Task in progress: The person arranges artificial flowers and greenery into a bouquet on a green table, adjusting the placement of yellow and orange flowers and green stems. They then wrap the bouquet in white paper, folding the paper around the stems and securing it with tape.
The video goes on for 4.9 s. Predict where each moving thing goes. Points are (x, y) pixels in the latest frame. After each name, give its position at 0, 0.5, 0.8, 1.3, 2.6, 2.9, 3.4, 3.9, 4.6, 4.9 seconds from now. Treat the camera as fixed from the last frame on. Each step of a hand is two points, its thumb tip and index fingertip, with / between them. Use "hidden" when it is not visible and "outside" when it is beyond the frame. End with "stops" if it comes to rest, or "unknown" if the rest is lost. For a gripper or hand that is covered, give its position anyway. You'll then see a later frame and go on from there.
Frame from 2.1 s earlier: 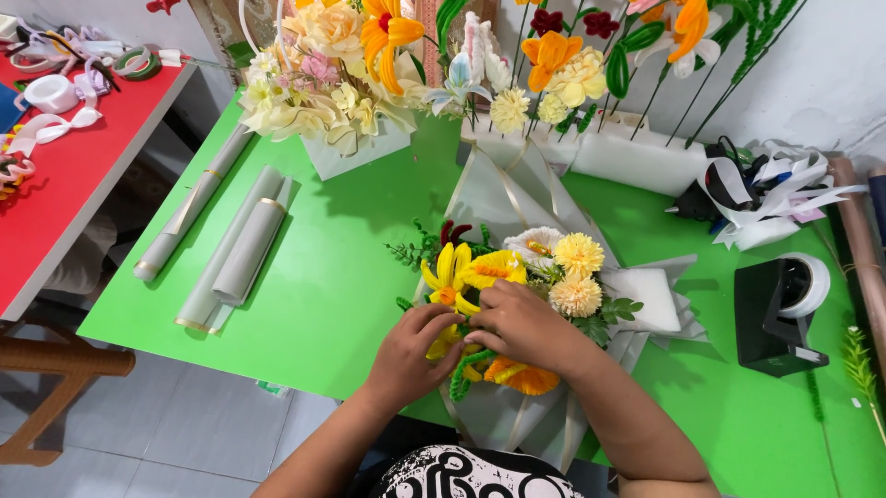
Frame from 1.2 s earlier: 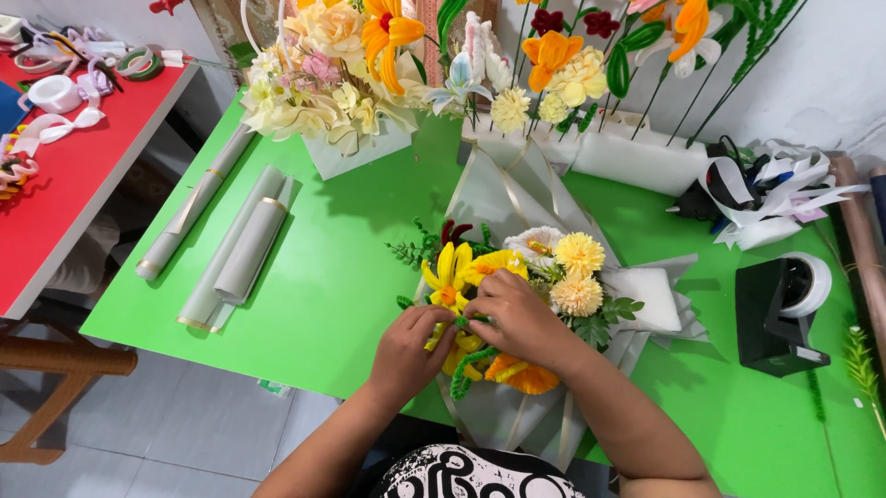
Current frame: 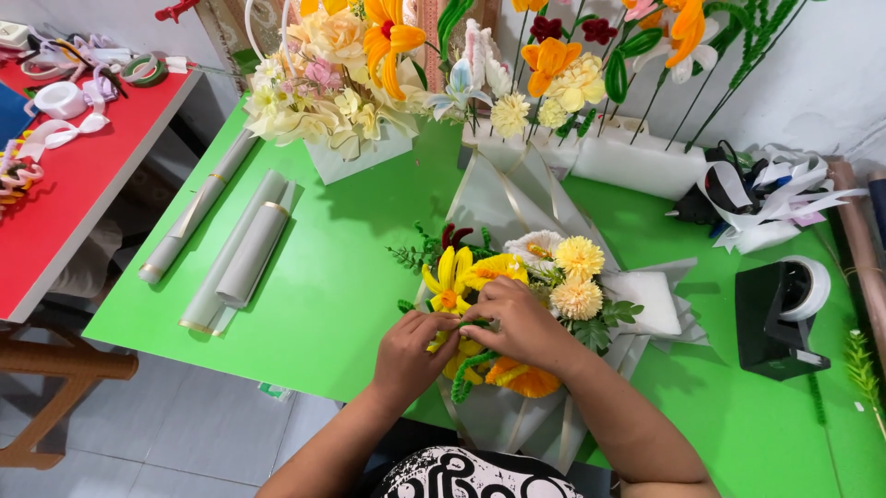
left hand: (459, 327)/(453, 327) (460, 326)/(455, 326) (460, 323)/(456, 323) (462, 328)/(457, 329) (464, 328)/(455, 333) (463, 337)/(463, 331) (454, 356)/(457, 341) (415, 350)/(382, 301) (399, 335)/(396, 328) (401, 337)/(391, 319)
right hand: (464, 325)/(466, 323) (465, 321)/(465, 322) (465, 319)/(466, 321) (465, 317)/(470, 322) (466, 306)/(492, 330) (467, 334)/(473, 327) (545, 304)/(546, 284) (676, 296)/(686, 270) (665, 326)/(669, 308) (640, 327)/(644, 309)

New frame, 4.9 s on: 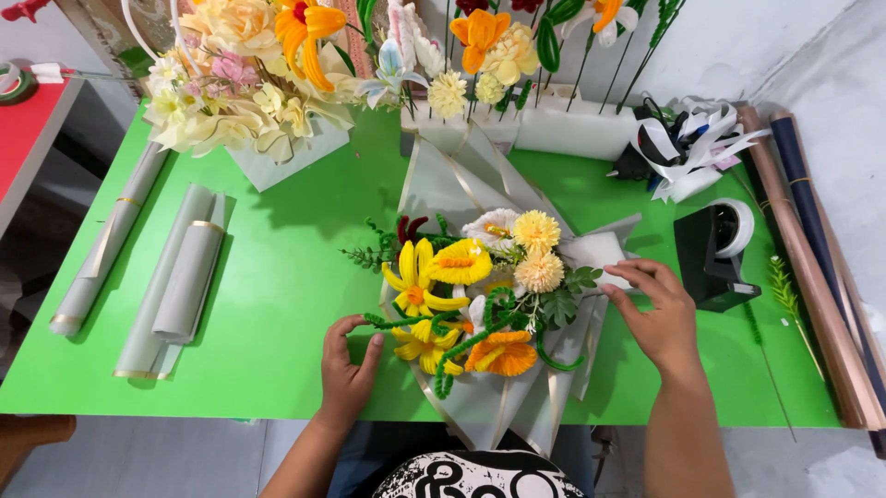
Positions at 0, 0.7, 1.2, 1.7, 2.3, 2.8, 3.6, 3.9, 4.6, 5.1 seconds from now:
flower bouquet in grey wrapping paper: (500, 285) (500, 285) (500, 285) (500, 285) (520, 304) (551, 298) (518, 292) stops
left hand: (377, 339)/(363, 323) (376, 339)/(366, 319) (373, 336)/(357, 311) (380, 334)/(360, 310) (375, 338)/(353, 315) (387, 379)/(386, 389) (388, 332)/(431, 327) (322, 263)/(386, 269) (406, 255)/(389, 256) (394, 260)/(382, 258)
right hand: (607, 289)/(608, 271) (538, 279)/(529, 265) (638, 263)/(628, 241) (610, 314)/(583, 237) (632, 365)/(613, 276) (602, 401)/(638, 319) (523, 416)/(569, 335) stops

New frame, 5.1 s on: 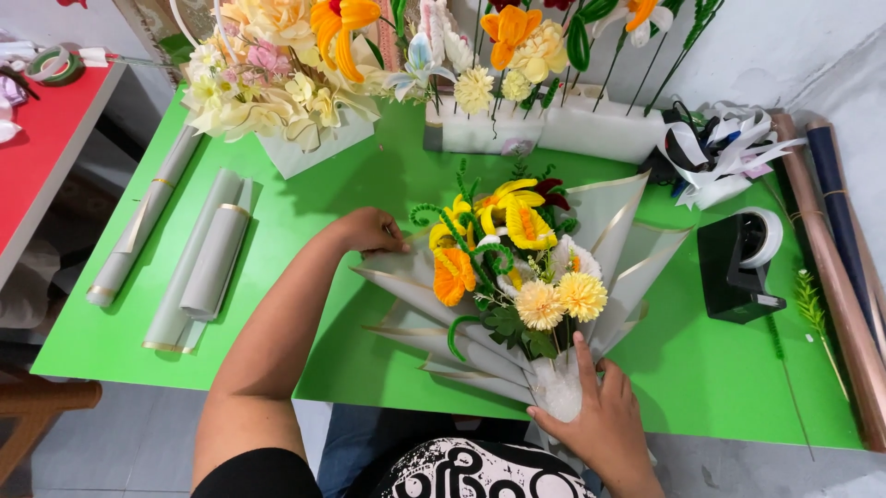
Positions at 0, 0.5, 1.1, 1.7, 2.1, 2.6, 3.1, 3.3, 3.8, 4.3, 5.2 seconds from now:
flower bouquet in grey wrapping paper: (529, 289) (529, 289) (527, 289) (526, 285) (519, 287) (506, 280) stops
left hand: (408, 252)/(397, 249) (400, 235)/(395, 234) (415, 405)/(439, 397) (497, 394)/(511, 388) (479, 390)/(495, 379) (469, 365)/(471, 341) (460, 344)/(445, 309) (435, 321)/(411, 315) (353, 268)/(406, 249) (310, 224)/(355, 207) (389, 321)/(435, 313)
right hand: (531, 413)/(579, 335) (531, 414)/(581, 338) (634, 356)/(667, 322) (585, 381)/(588, 359) (547, 390)/(559, 359) (532, 376)/(554, 349) (543, 359)/(558, 350) (577, 339)/(569, 323) (632, 320)/(595, 292) (699, 298)/(658, 274) (614, 347)/(578, 328)

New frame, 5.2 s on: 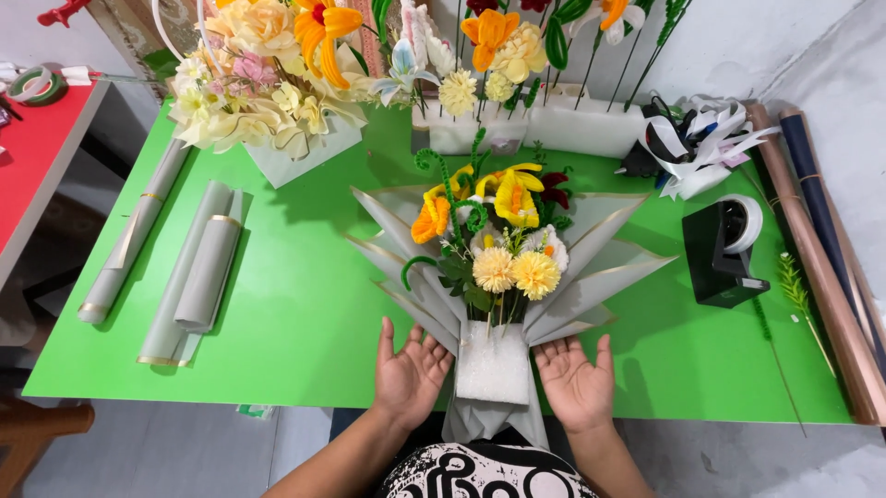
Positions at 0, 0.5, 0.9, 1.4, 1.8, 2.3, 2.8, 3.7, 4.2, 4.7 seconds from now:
flower bouquet in grey wrapping paper: (498, 277) (498, 277) (498, 277) (500, 277) (508, 271) (511, 266) (513, 264) (527, 261) (516, 276) (454, 291)
left hand: (385, 320)/(430, 311) (333, 292)/(378, 271) (327, 283)/(344, 268) (450, 389)/(455, 357) (470, 395)/(472, 355) (466, 377)/(469, 350) (468, 373)/(472, 350) (475, 386)/(499, 373) (525, 422)/(544, 421) (550, 383)/(548, 386)
right hand: (607, 335)/(571, 318) (652, 311)/(618, 292) (688, 316)/(663, 299) (548, 371)/(557, 345) (532, 377)/(546, 343) (540, 368)/(546, 335) (539, 369)/(517, 350) (567, 364)/(540, 339) (595, 378)/(568, 358) (567, 323)/(550, 299)

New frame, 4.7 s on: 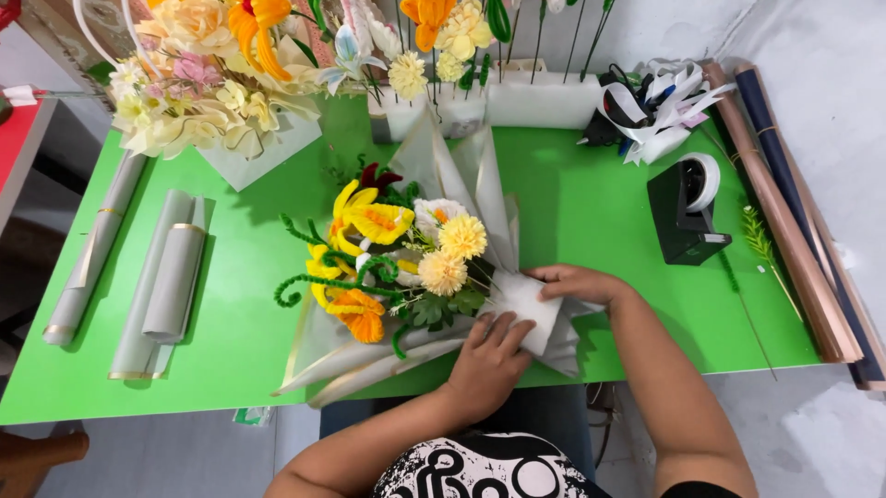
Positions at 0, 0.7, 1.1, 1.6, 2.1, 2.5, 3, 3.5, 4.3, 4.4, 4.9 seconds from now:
strip of clear tape: hidden hidden hidden hidden hidden (713, 203) (711, 230) (716, 246) (540, 326) (526, 330) (524, 323)
left hand: (521, 353)/(520, 357) (531, 325)/(532, 327) (522, 322)/(535, 301) (527, 322)/(535, 307) (520, 326)/(534, 304) (520, 325)/(533, 304) (518, 325)/(532, 303) (521, 321)/(533, 303) (533, 323)/(535, 304) (535, 321)/(538, 303) (526, 321)/(537, 303)
right hand: (537, 295)/(521, 274) (534, 340)/(540, 317) (536, 331)/(541, 317) (593, 308)/(593, 293) (708, 196)/(726, 194) (718, 195)/(726, 193) (723, 243)/(743, 233) (710, 245)/(726, 241) (547, 343)/(542, 314) (534, 347)/(532, 325) (531, 325)/(534, 323)

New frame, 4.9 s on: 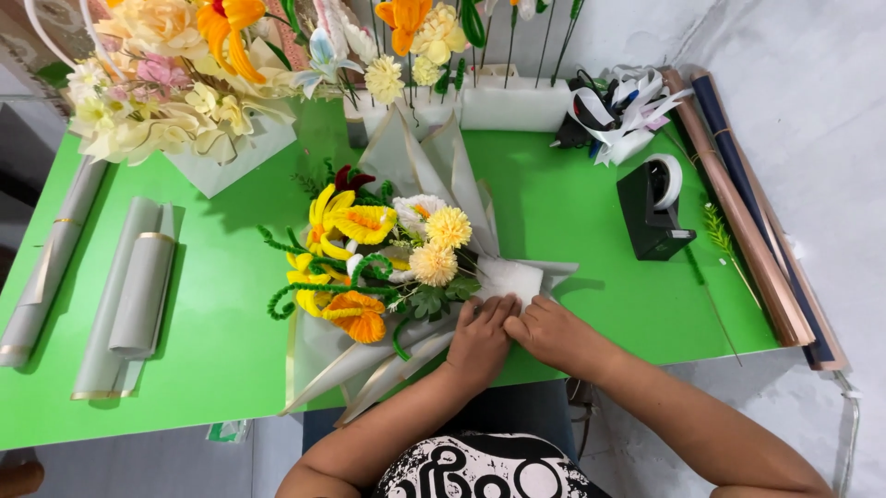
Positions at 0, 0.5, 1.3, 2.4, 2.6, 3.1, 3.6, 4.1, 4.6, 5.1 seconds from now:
strip of clear tape: (508, 324) (529, 333) (517, 341) (520, 328) (517, 325) (523, 311) (522, 310) (526, 299) stops
left hand: (510, 322)/(519, 303) (513, 319)/(520, 303) (509, 317)/(522, 301) (519, 333)/(523, 303) (513, 325)/(520, 302) (516, 320)/(519, 306) (516, 319)/(519, 308) (512, 321)/(518, 306) (512, 321)/(523, 320) (510, 325)/(526, 316)
right hand: (515, 325)/(517, 323) (544, 351)/(547, 338) (528, 352)/(516, 345) (527, 335)/(527, 336) (526, 328)/(525, 332) (542, 318)/(528, 309) (534, 320)/(528, 314) (534, 314)/(529, 288) (535, 311)/(536, 284) (533, 298)/(530, 282)

